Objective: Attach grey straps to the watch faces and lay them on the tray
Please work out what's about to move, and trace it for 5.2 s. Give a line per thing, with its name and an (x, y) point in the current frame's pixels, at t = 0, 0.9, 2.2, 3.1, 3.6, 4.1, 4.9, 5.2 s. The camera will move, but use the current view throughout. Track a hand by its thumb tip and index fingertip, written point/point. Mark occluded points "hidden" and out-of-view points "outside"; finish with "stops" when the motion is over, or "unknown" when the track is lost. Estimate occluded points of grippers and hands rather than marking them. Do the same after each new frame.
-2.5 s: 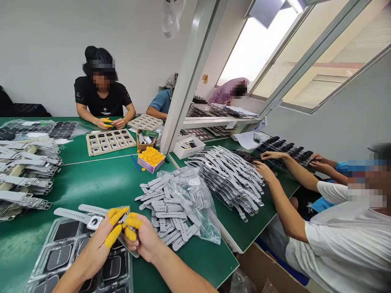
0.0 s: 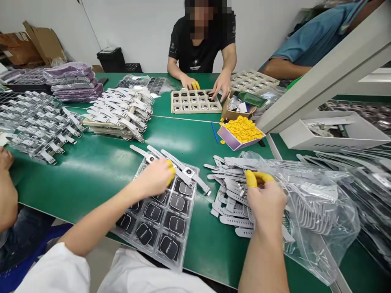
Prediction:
square watch face: (185, 187) (193, 169) (194, 176) (193, 179) (187, 164) (193, 170) (195, 176) (197, 176)
grey perforated strap: hidden (205, 196) (202, 194) (202, 198) (196, 175) (194, 192) (191, 196) (196, 193)
left hand: (167, 174)/(168, 176) (194, 173)/(195, 171) (188, 179)/(204, 173) (191, 182)/(197, 182) (194, 164)/(189, 162) (194, 173)/(202, 167) (188, 177)/(206, 172) (193, 179)/(208, 172)
right hand: (248, 174)/(247, 175) (208, 178)/(198, 187) (199, 176)/(195, 185) (199, 174)/(197, 186) (198, 175)/(192, 184) (202, 177)/(198, 182) (197, 178)/(198, 185) (200, 176)/(201, 185)

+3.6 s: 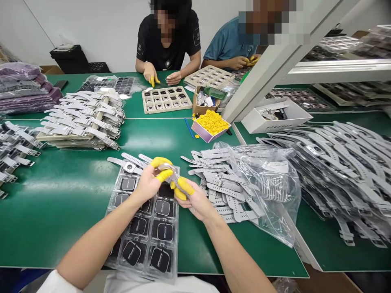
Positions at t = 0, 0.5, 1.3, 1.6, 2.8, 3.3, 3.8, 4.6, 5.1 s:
square watch face: (166, 168) (172, 172) (175, 178) (177, 179) (163, 191) stops
square watch face: (145, 186) (145, 186) (145, 186) (145, 186) (145, 186) (145, 186) (145, 186) (168, 169) (178, 177)
grey perforated strap: (175, 180) (176, 197) (173, 202) (177, 199) (149, 185) (154, 184) (154, 184) hidden hidden
grey buckle strap: hidden (182, 181) (182, 185) (183, 184) (177, 192) (181, 195) (181, 195) (181, 195) hidden
left hand: (171, 169)/(167, 166) (174, 176)/(180, 168) (169, 181)/(184, 172) (173, 183)/(186, 173) (147, 180)/(154, 183) (138, 187)/(147, 190) (144, 188)/(147, 189) (175, 170)/(171, 168) (171, 179)/(184, 173)
right hand: (177, 178)/(173, 188) (180, 180)/(179, 185) (176, 182)/(179, 188) (179, 179)/(181, 187) (184, 198)/(186, 196) (213, 164)/(216, 157) (207, 162)/(207, 162) (186, 182)/(182, 186) (179, 184)/(179, 190)

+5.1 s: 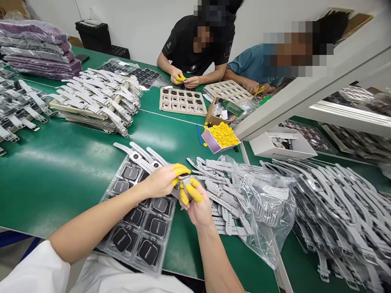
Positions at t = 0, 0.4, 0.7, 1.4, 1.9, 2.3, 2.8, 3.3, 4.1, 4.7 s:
square watch face: (183, 177) (186, 180) (184, 182) (171, 158) (164, 153) (166, 153) (180, 179) (183, 179) (181, 178) (147, 180)
grey perforated strap: (186, 190) (189, 194) (188, 194) (187, 183) (181, 180) (172, 186) (178, 201) (182, 200) (150, 182) (134, 173)
grey buckle strap: hidden hidden hidden hidden hidden (186, 186) (184, 188) (188, 188) (187, 190) (162, 188)
left hand: (177, 177)/(191, 174) (182, 184)/(193, 178) (181, 182)/(189, 178) (184, 161)/(175, 161) (175, 153)/(165, 154) (172, 155)/(169, 149) (169, 180)/(194, 176) (181, 182)/(196, 175) (174, 181)/(187, 172) (136, 169)/(138, 173)
right hand: (187, 183)/(184, 189) (189, 182)/(188, 190) (187, 181)/(187, 190) (187, 179)/(176, 188) (183, 182)/(174, 194) (186, 181)/(182, 187) (183, 183)/(179, 191) (189, 181)/(188, 189) (184, 185)/(179, 186) (167, 191)/(165, 191)

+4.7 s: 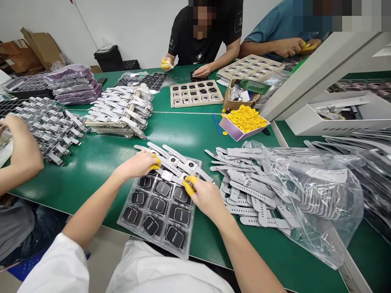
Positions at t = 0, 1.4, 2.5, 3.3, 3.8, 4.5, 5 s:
square watch face: hidden (190, 164) (193, 171) (168, 148) (194, 171) (195, 172) (188, 174)
grey perforated strap: (153, 168) (153, 158) stops
grey perforated strap: hidden (205, 184) (198, 184) (187, 166) (194, 191) (197, 189) (179, 165)
left hand: (155, 165)/(157, 169) (192, 168)/(196, 161) (192, 176)/(203, 167) (176, 148)/(171, 148) (188, 175)/(205, 168) (192, 178)/(204, 169) (175, 167)/(187, 155)
right hand: (186, 183)/(185, 184) (222, 166)/(203, 176) (198, 172)/(199, 182) (192, 173)/(188, 186) (194, 176)/(192, 183) (195, 172)/(198, 181) (191, 177)/(190, 177)

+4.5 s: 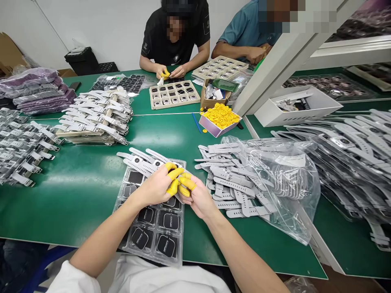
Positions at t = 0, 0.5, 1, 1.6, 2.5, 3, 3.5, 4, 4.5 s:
square watch face: (178, 177) (171, 179) (132, 176) stops
square watch face: hidden hidden hidden (145, 186) (169, 168) (175, 176) (176, 179) (175, 179) (148, 156)
grey perforated strap: (180, 196) (160, 173) (140, 170) (120, 167) stops
grey buckle strap: (184, 184) (183, 186) (148, 189) hidden hidden hidden hidden hidden hidden
grey perforated strap: hidden hidden hidden hidden (187, 183) (182, 190) (183, 193) (182, 192) (166, 178)
left hand: (176, 182)/(187, 172) (158, 173)/(169, 159) (125, 175)/(129, 179) (144, 182)/(143, 179) (170, 174)/(172, 169) (170, 179)/(182, 170) (173, 182)/(182, 175) (171, 183)/(179, 179) (154, 157)/(154, 157)
right hand: (179, 176)/(182, 185) (175, 182)/(175, 182) (218, 160)/(227, 154) unknown

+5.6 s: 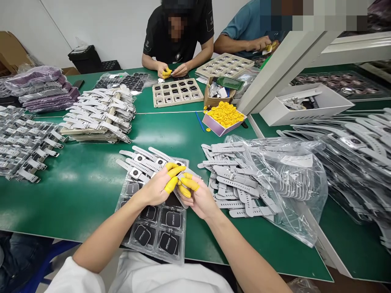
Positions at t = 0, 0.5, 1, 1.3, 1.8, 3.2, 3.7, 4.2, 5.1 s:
square watch face: (180, 175) (179, 179) (168, 182) (175, 199) stops
square watch face: hidden hidden (153, 195) (153, 195) (154, 195) (180, 171) stops
grey perforated strap: (180, 198) (174, 200) (153, 175) (161, 189) (161, 189) hidden hidden hidden hidden
grey buckle strap: (185, 182) (186, 186) (184, 189) (190, 207) (192, 210) stops
left hand: (176, 180)/(188, 169) (177, 183)/(188, 171) (150, 176)/(155, 178) (161, 188)/(162, 188) (148, 195)/(151, 195) (177, 177)/(190, 165) stops
right hand: (180, 178)/(184, 185) (179, 179)/(181, 184) (190, 194)/(189, 196) (195, 211)/(199, 208) (215, 165)/(214, 160) (182, 178)/(181, 183) (182, 177)/(182, 185) (183, 175)/(186, 183) (184, 174)/(186, 183)

